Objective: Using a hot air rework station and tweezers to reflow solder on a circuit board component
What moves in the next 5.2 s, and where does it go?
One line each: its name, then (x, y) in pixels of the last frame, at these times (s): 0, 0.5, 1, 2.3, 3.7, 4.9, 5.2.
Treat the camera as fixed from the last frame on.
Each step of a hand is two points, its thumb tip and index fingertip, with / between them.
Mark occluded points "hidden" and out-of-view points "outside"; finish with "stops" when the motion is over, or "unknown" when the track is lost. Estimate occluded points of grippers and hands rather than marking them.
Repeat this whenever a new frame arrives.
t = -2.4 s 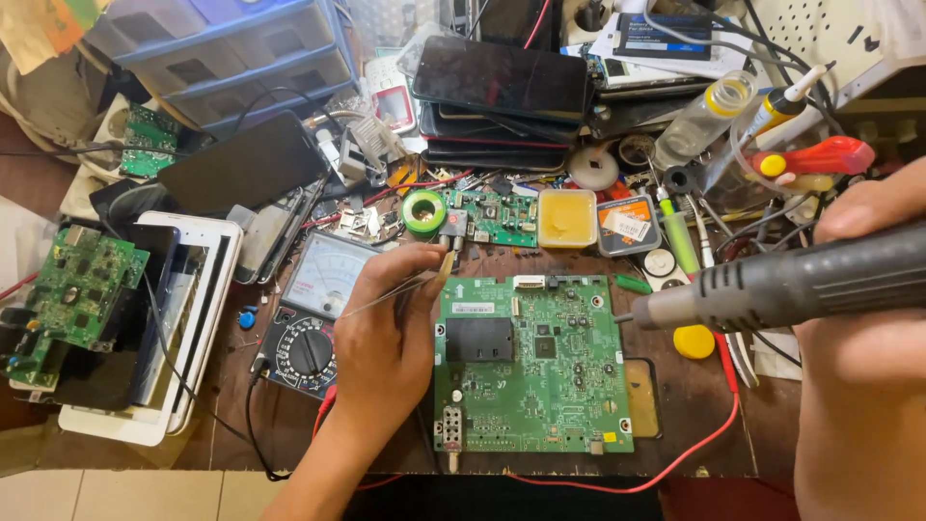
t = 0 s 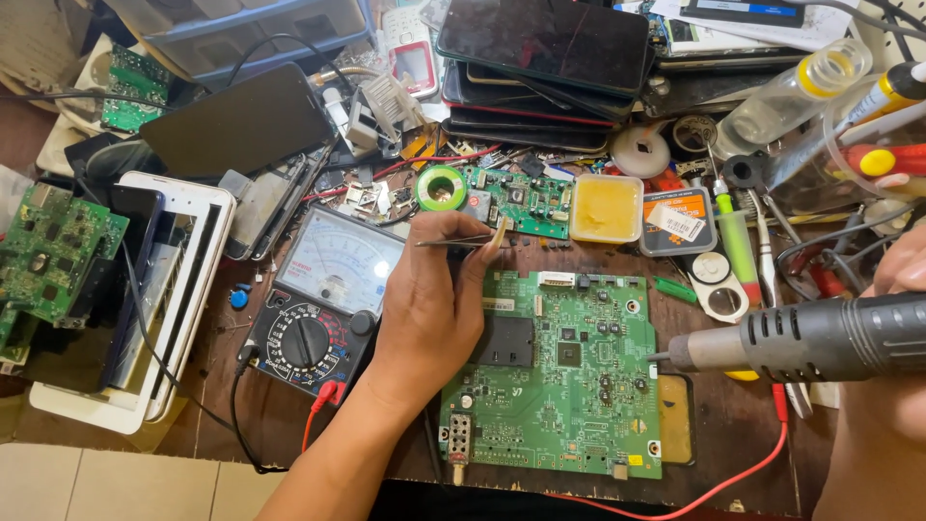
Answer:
black hot air gun: hidden hidden (808, 335) (841, 289) (850, 286) (858, 290) (858, 292)
metal tweezers: (463, 242) (458, 239) (447, 241) (571, 299) (577, 304) (547, 297) (531, 293)
left hand: (482, 250)/(471, 233) (479, 246)/(469, 233) (474, 247)/(464, 232) (592, 305)/(590, 289) (599, 310)/(596, 291) (567, 306)/(562, 284) (563, 300)/(556, 278)

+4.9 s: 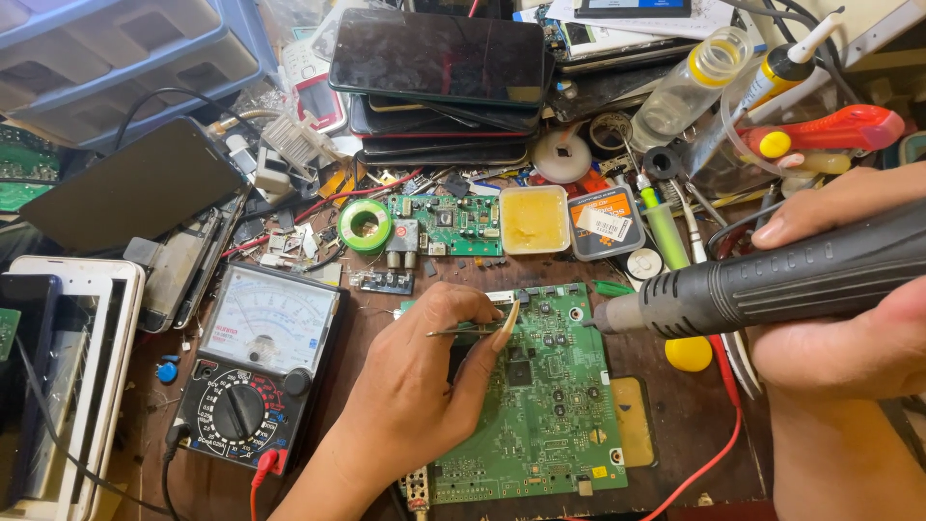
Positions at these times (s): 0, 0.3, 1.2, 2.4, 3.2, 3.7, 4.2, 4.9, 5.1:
black hot air gun: (764, 287) (765, 287) (784, 291) (771, 293) (772, 293) (784, 290) (776, 292) (763, 293) (755, 287)
metal tweezers: (472, 330) (454, 329) (451, 237) (455, 239) (462, 240) (462, 245) (482, 280) stops
left hand: (494, 336)/(485, 315) (490, 331)/(477, 310) (483, 234)/(468, 235) (492, 237)/(473, 236) (498, 237)/(480, 239) (503, 240)/(483, 240) (525, 293)/(505, 293) stops
right hand: outside/(789, 245) (921, 262)/(791, 242) outside/(860, 238) (911, 265)/(853, 240) outside/(850, 241) outside/(854, 238) (921, 265)/(847, 236) (912, 268)/(838, 238) outside/(823, 234)

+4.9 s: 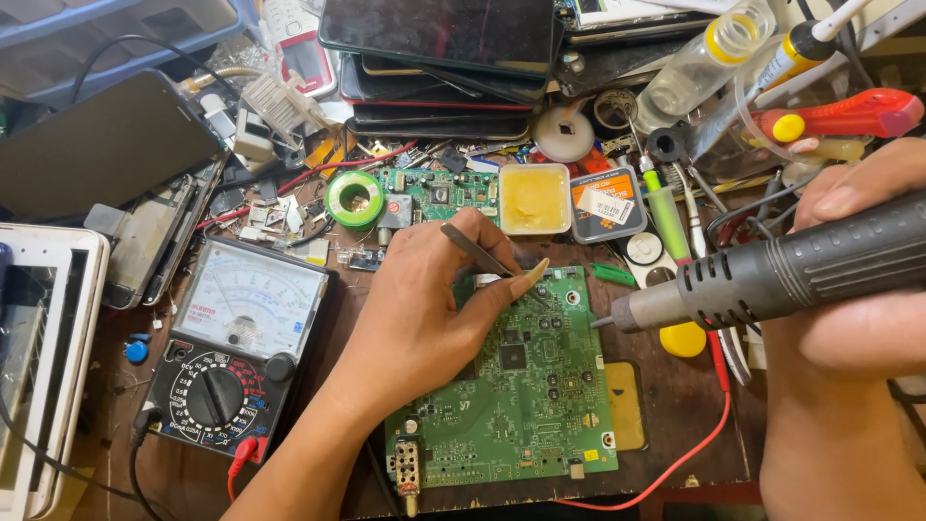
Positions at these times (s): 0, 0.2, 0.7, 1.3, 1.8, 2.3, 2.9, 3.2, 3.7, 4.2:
black hot air gun: (767, 279) (761, 273) (747, 267) (751, 268) (755, 270) (755, 269) (765, 271) (773, 271) (772, 274) (760, 278)
metal tweezers: (489, 260) (490, 261) (492, 261) (492, 261) (491, 261) (493, 262) (470, 247) (437, 288) (413, 323) (429, 331)
left hand: (530, 278)/(503, 273) (531, 279)/(503, 271) (530, 281)/(502, 273) (531, 281)/(502, 273) (531, 279)/(503, 274) (531, 283)/(502, 275) (523, 262)/(504, 253) (503, 294)/(480, 270) (461, 318)/(440, 306) (476, 320)/(460, 318)
right hand: (925, 257)/(845, 225) outside/(831, 221) outside/(788, 236) (925, 267)/(790, 231) outside/(817, 220) outside/(815, 220) outside/(831, 222) outside/(848, 222) outside/(840, 226) outside/(838, 233)

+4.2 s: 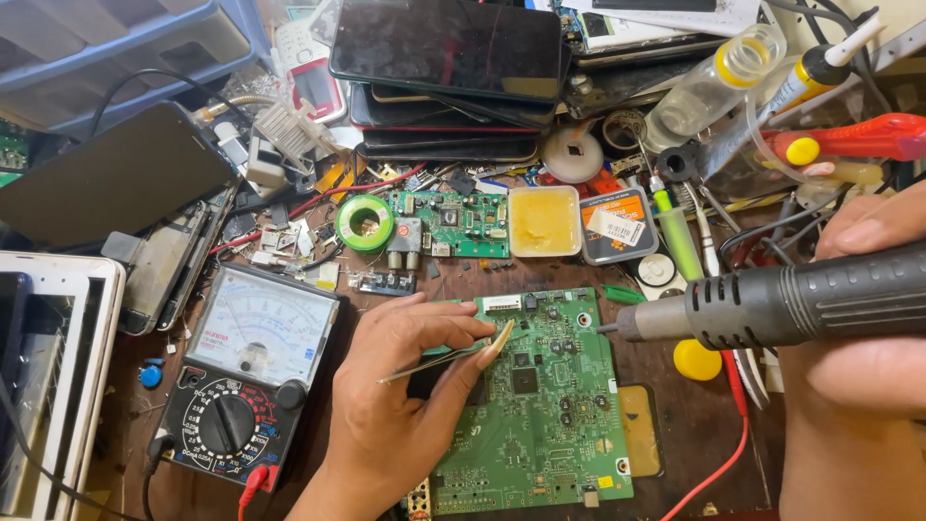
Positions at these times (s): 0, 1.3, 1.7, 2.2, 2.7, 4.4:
metal tweezers: (438, 360) (440, 351) (459, 356) (479, 337) (481, 336) (492, 346)
left hand: (486, 348)/(469, 348) (486, 343)/(470, 335) (503, 348)/(489, 346) (521, 334)/(507, 329) (525, 334)/(510, 326) (532, 336)/(520, 335)
right hand: outside/(854, 258) outside/(849, 253) outside/(846, 254) outside/(806, 260) outside/(812, 256) unknown

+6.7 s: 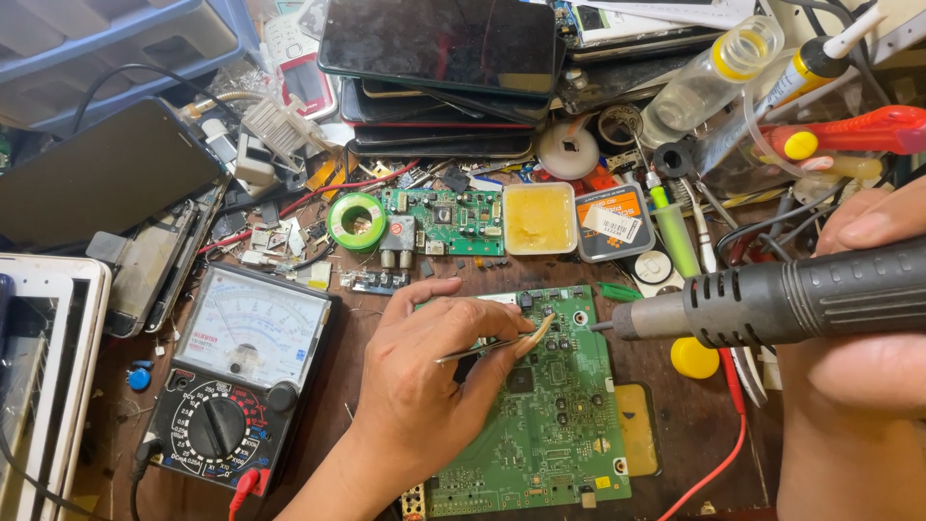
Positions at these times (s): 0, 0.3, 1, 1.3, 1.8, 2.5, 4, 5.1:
black hot air gun: hidden hidden (773, 300) (772, 301) (774, 300) (773, 301) (750, 292) (744, 293)
metal tweezers: (483, 347) (481, 350) (481, 346) (448, 327) (403, 285) (400, 274) (427, 284) (431, 286)
left hand: (525, 335)/(517, 336) (515, 338)/(516, 333) (520, 337)/(511, 334) (503, 327)/(485, 316) (442, 282)/(406, 278) (418, 272)/(390, 265) (463, 281)/(423, 277) (463, 287)/(428, 280)

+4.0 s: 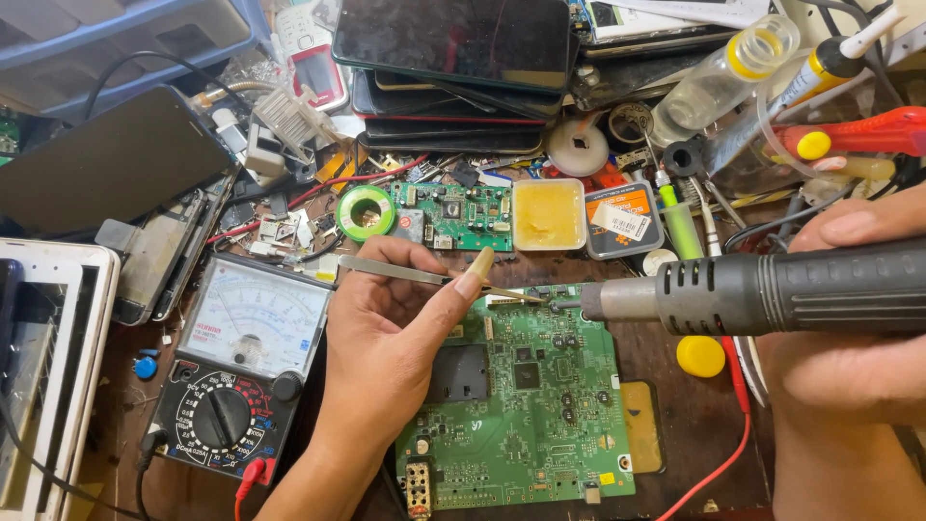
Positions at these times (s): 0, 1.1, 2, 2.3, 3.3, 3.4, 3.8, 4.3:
black hot air gun: (760, 292) (754, 293) (790, 304) (785, 300) (791, 294) (790, 293) (775, 293) (772, 294)
metal tweezers: (437, 279) (440, 281) (440, 284) (441, 283) (460, 324) (465, 338) (469, 346) (457, 340)
left hand: (473, 277)/(433, 272) (472, 283)/(438, 275) (464, 284)/(430, 274) (465, 284)/(432, 273) (501, 321)/(477, 309) (509, 329)/(494, 322) stops
right hand: outside/(837, 255) outside/(828, 259) outside/(846, 261) outside/(847, 256) outside/(854, 241) stops

